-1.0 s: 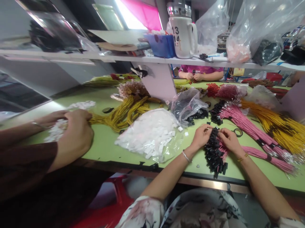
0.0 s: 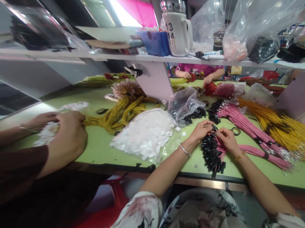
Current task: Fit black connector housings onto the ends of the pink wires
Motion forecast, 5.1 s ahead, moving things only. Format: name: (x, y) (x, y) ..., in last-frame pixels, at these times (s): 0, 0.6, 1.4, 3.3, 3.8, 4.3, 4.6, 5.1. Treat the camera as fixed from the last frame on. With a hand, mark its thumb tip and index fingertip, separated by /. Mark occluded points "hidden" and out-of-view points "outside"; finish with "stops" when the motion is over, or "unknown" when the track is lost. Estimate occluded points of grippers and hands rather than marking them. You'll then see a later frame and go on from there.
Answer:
pink wire bundle with black connectors: (224, 149) (224, 150) (226, 151) (258, 212) stops
pink wire bundle with metal terminals: (248, 125) (248, 125) (248, 125) (248, 125) (248, 125) (254, 114) (259, 103) (243, 139)
left hand: (213, 128)/(215, 125) (214, 134)/(214, 132) (212, 134)/(212, 132) (195, 135)/(196, 133) (195, 136)/(196, 134) (194, 136)/(196, 134) (220, 144)/(222, 136) (244, 120)/(240, 124)

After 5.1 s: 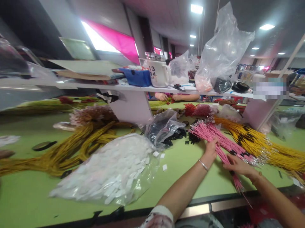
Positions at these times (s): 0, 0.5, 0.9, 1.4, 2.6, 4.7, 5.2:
pink wire bundle with metal terminals: (220, 153) (225, 141) (226, 140) (216, 160) (205, 166) (202, 165) (202, 165)
left hand: (219, 135)/(218, 139) (231, 151)/(227, 141) (226, 144)/(224, 136) (214, 137)/(213, 140) (199, 169)/(194, 158) (213, 151)/(211, 144) (196, 162)/(197, 162)
right hand: (223, 163)/(223, 160) (208, 132)/(215, 130) (216, 126)/(222, 129) (207, 128)/(207, 126) (229, 147)/(231, 147) unknown

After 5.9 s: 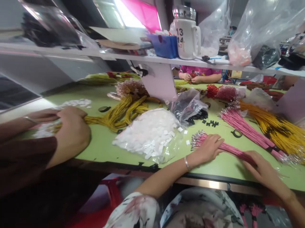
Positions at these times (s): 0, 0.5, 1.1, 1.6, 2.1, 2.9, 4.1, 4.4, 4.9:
pink wire bundle with metal terminals: (231, 150) (234, 150) (234, 150) (234, 151) (234, 151) (237, 151) stops
right hand: (246, 164)/(242, 157) (204, 140)/(205, 136) (210, 136)/(211, 138) (212, 129)/(213, 131) (215, 128)/(215, 129) (212, 132)/(213, 134) (211, 136)/(212, 137) (211, 136)/(211, 138) (213, 128)/(217, 130)

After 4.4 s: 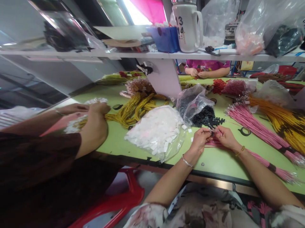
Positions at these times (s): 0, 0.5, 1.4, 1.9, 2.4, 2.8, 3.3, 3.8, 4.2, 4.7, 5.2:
left hand: (213, 133)/(209, 132) (209, 125)/(209, 124) (211, 129)/(212, 127) (212, 128)/(210, 128) (214, 131)/(211, 131) (212, 131)/(211, 133) (209, 121)/(210, 120) (213, 131)/(212, 127) (214, 131)/(214, 127) (214, 133)/(214, 129) (210, 132)/(211, 132)
right hand: (216, 134)/(217, 136) (219, 125)/(223, 128) (216, 128)/(221, 132) (218, 130)/(221, 134) (217, 133)/(220, 136) (219, 128)/(220, 129) (219, 125)/(223, 128) (218, 128)/(220, 131) (219, 128)/(222, 132) (216, 132)/(218, 134) (219, 126)/(222, 128)

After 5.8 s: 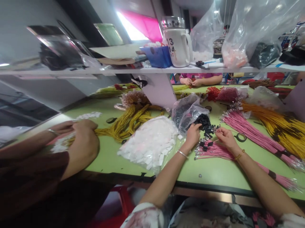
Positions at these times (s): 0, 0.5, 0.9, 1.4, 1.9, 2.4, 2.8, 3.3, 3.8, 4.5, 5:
left hand: (199, 130)/(203, 126) (209, 136)/(207, 133) (212, 139)/(210, 136) (210, 145)/(210, 147) (202, 132)/(204, 129) (206, 133)/(206, 130) (208, 138)/(207, 131) (209, 140)/(209, 132) (208, 140)/(209, 138) (206, 132)/(206, 130) (208, 137)/(205, 131)
right hand: (215, 132)/(219, 136) (213, 134)/(217, 138) (214, 137)/(217, 140) (217, 131)/(219, 133) (214, 133)/(217, 136) (214, 134)/(218, 138) (213, 134)/(219, 139) (213, 138)/(216, 142) (214, 135)/(216, 137) (214, 133)/(217, 135) (215, 134)/(217, 138)

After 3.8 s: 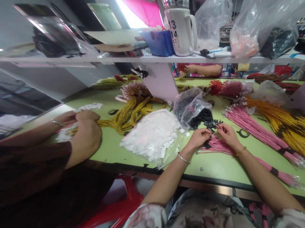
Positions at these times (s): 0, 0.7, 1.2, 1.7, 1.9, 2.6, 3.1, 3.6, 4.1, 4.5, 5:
left hand: (209, 135)/(211, 133) (208, 126)/(207, 125) (210, 132)/(207, 125) (211, 133)/(210, 127) (212, 133)/(211, 128) (209, 127)/(212, 124) (209, 128)/(208, 123) (209, 131)/(209, 128) (211, 132)/(211, 130) (211, 136)/(211, 134) (205, 125)/(208, 122)

